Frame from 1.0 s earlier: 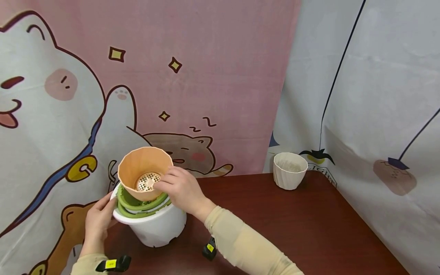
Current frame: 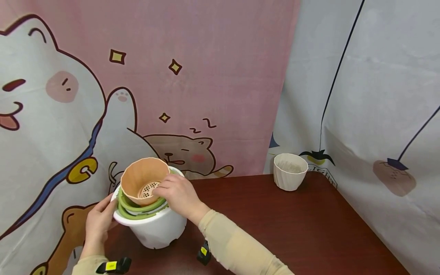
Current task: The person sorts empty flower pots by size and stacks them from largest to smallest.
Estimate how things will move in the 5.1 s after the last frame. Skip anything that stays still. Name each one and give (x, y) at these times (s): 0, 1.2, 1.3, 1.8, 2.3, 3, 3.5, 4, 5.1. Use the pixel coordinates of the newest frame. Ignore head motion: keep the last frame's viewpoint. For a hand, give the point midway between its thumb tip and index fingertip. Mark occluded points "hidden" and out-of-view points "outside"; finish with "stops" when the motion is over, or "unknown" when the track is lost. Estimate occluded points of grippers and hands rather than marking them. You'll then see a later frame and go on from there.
right hand: (161, 193) (173, 200) (175, 200) (194, 199) (219, 199) (253, 199) (274, 192) (286, 176) (291, 177)

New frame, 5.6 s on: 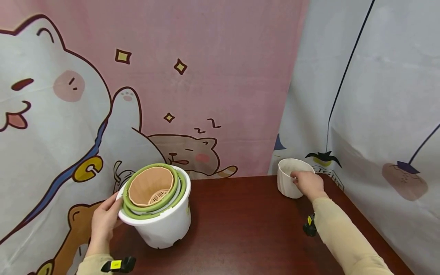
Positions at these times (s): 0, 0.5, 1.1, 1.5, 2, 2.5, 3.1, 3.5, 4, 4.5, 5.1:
small cream ribbed flower pot: (295, 178) (285, 185) (267, 186) (248, 179) (222, 169) (196, 159) (165, 159) (148, 166) (145, 173) (145, 182) (146, 182)
right hand: (298, 180) (292, 181) (276, 182) (260, 177) (236, 168) (213, 161) (183, 161) (168, 169) (163, 177) (163, 182) (179, 186)

